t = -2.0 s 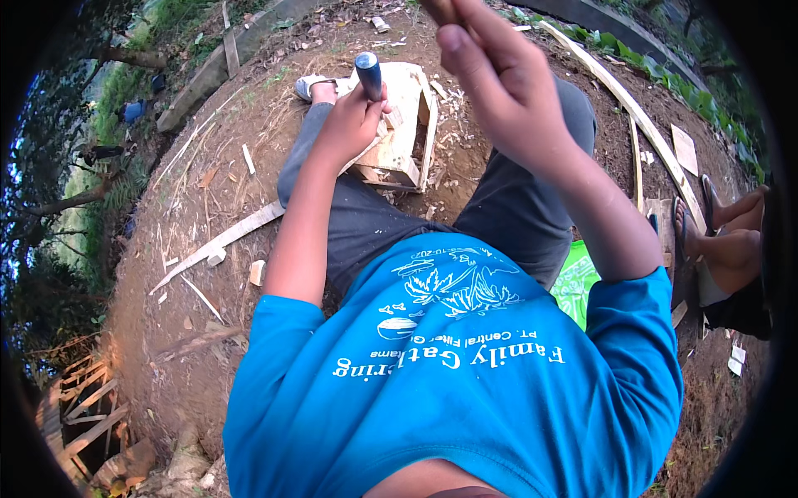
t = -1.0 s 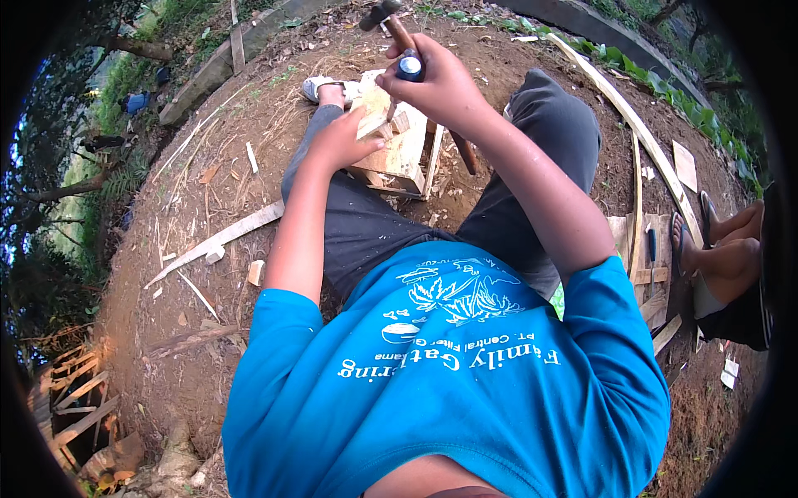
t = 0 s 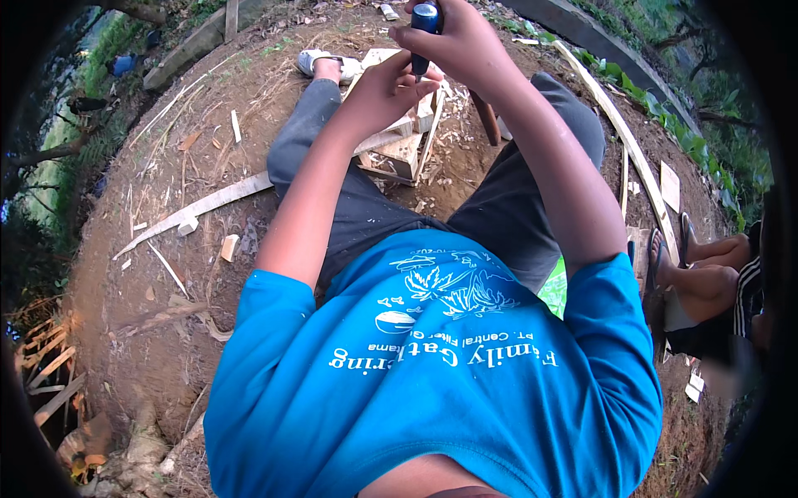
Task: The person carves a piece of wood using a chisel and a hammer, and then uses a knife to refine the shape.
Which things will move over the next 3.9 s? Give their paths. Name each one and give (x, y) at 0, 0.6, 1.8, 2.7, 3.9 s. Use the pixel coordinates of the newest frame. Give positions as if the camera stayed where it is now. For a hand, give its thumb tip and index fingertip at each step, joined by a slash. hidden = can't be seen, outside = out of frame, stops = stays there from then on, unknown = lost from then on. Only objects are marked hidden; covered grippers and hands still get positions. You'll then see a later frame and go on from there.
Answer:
blue-handled chisel: (419, 62) (421, 64) (427, 63) (439, 63) (410, 62)
wooden-handled hammer: (471, 82) (494, 35) (560, 48) (571, 34) (492, 40)
left hand: (434, 85)/(426, 66) (431, 77)/(431, 71) (436, 77)/(438, 70) (445, 78)/(445, 70) (423, 72)/(422, 68)
right hand: (401, 30)/(415, 12) outside/(465, 1) (517, 12)/(504, 25) outside/(531, 3) (484, 14)/(473, 24)

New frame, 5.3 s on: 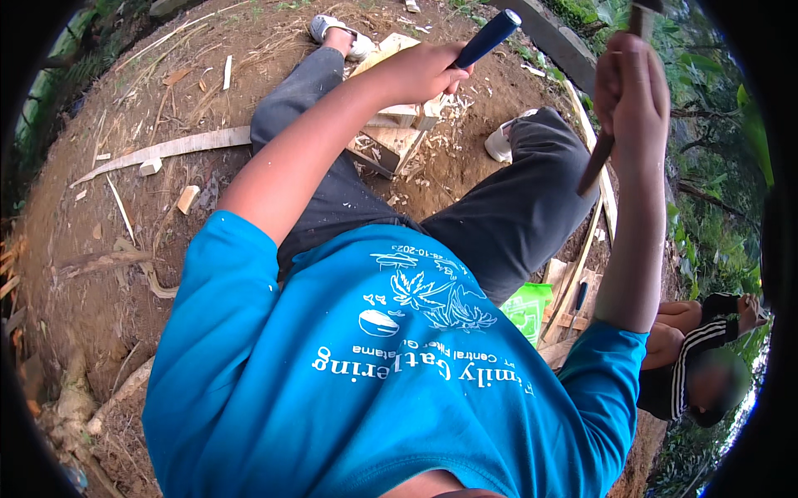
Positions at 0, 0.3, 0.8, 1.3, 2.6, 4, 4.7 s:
blue-handled chisel: (463, 61) (463, 60) (466, 59) (464, 57) (344, 45) (405, 53) (414, 54)
wooden-handled hammer: (622, 87) (601, 92) (579, 92) (574, 93) (457, 116) (442, 123) (548, 56)
left hand: (466, 74)/(467, 70) (468, 74)/(467, 70) (467, 74)/(466, 70) (467, 73)/(466, 68) (358, 39)/(359, 34) (421, 64)/(425, 57) (425, 66)/(429, 62)
right hand: (627, 42)/(599, 42) (590, 43)/(572, 47) (566, 49)/(559, 64) (562, 55)/(550, 70) (423, 88)/(446, 90) (415, 106)/(428, 104) (532, 14)/(509, 23)

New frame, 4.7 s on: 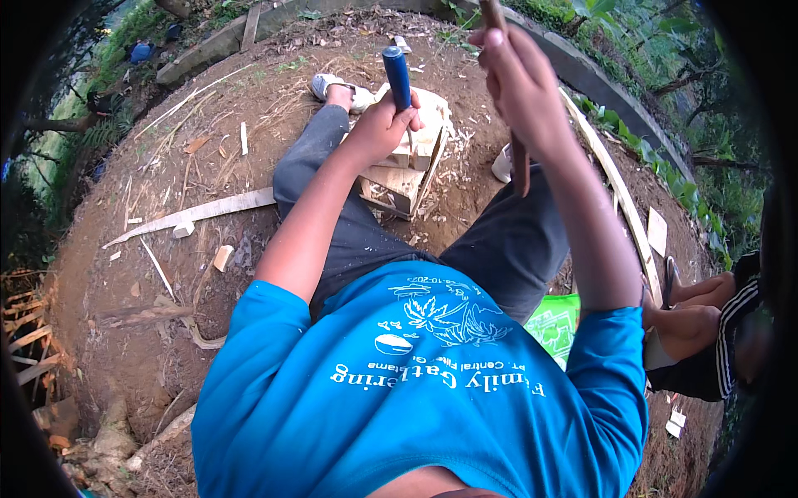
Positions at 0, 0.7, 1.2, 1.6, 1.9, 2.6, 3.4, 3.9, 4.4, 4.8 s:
wooden-handled hammer: (509, 77) (511, 83) (491, 105) (454, 152) (453, 154) (449, 153) (451, 156) (461, 149) (494, 22) (472, 80)
right hand: (483, 44)/(469, 56) (453, 26)/(449, 32) (461, 77)/(468, 99) (419, 135)/(436, 138) (420, 138)/(437, 143) (419, 140)/(431, 143) (419, 142)/(435, 146) (435, 123)/(447, 133) outside/(455, 15) (438, 67)/(457, 78)

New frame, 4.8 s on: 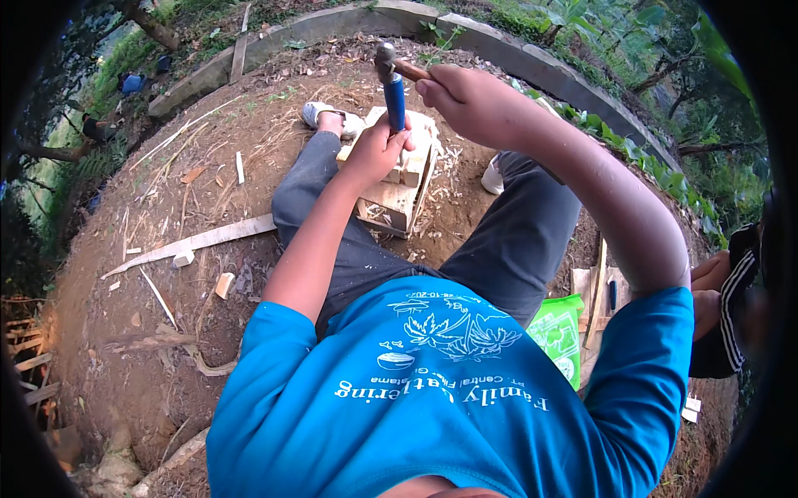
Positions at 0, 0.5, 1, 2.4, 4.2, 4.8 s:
blue-handled chisel: (398, 123) (395, 124) (398, 118) (427, 129) (431, 131) (453, 129)
wooden-handled hammer: (451, 95) (452, 92) (420, 105) (467, 100) (479, 113) (499, 119)
left hand: (405, 135)/(406, 129) (403, 134)/(405, 128) (409, 147)/(397, 123) (403, 184)/(390, 153) (406, 176)/(402, 147) (390, 175)/(385, 147)
right hand: (420, 86)/(438, 95) (413, 79)/(434, 93) (380, 103)/(396, 87) (440, 96)/(448, 87) (451, 97)/(468, 94) (482, 96)/(495, 95)

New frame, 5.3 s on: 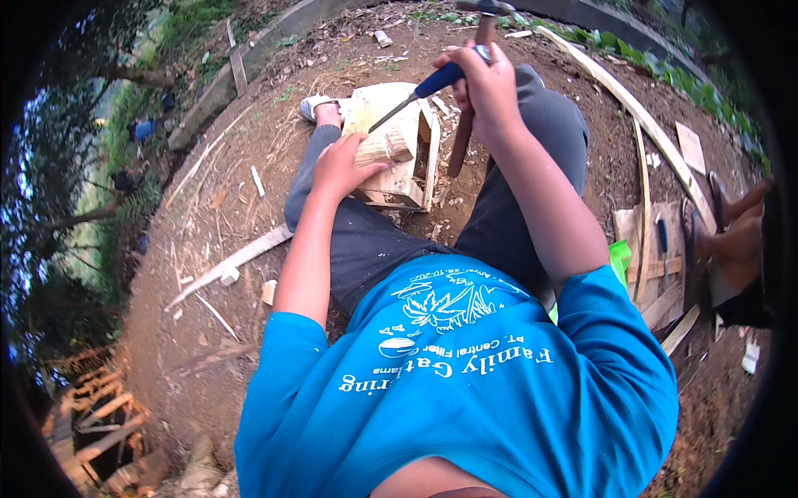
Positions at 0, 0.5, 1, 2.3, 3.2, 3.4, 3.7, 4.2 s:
blue-handled chisel: (424, 88) (432, 84) (422, 93) (423, 117) (395, 111) (399, 112) stops
wooden-handled hammer: (474, 82) (477, 87) (459, 89) (445, 97) (508, 97) (493, 120) (500, 108) (492, 113)
notched wood block: (378, 149) (376, 160) (375, 156) (374, 160) (367, 178) stops
left hand: (384, 167)/(364, 137) (387, 176)/(359, 152) (383, 173)/(355, 146) (388, 168)/(363, 142) (401, 128)/(402, 107) (405, 130)/(403, 108) stops
right hand: (452, 47)/(462, 49) (463, 45)/(465, 49) (434, 60)/(439, 60) (415, 113)/(426, 95) (453, 64)/(453, 61) (467, 108)/(473, 115) (473, 103)/(473, 107) (466, 98)/(476, 107)

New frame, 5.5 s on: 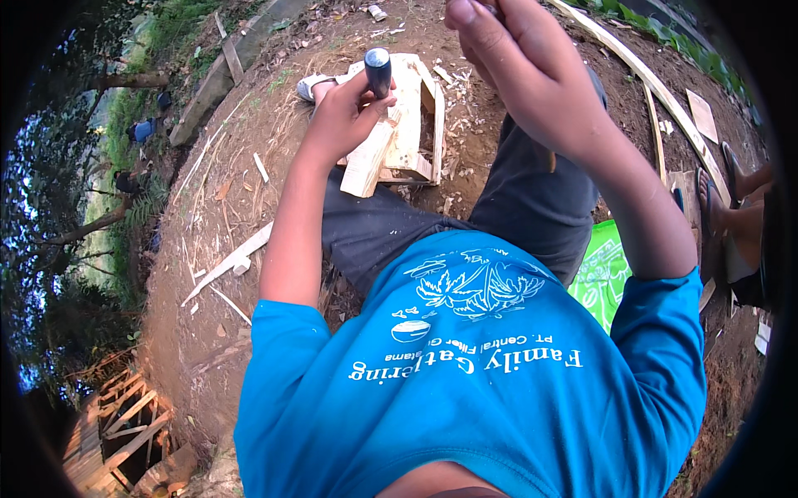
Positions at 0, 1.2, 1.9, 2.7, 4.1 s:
blue-handled chisel: (379, 85) (358, 81) (362, 87) (360, 81) (354, 75)
wooden-handled hammer: (505, 44) (513, 50) (510, 49) (507, 81) hidden
left hand: (391, 102)/(387, 86) (370, 89)/(367, 76) (378, 101)/(374, 87) (375, 93)/(371, 82) (368, 83)/(366, 72)
right hand: (443, 30)/(445, 35) (461, 21)/(471, 37) (431, 11)/(455, 37) (387, 13)/(414, 24) (380, 17)/(396, 18)

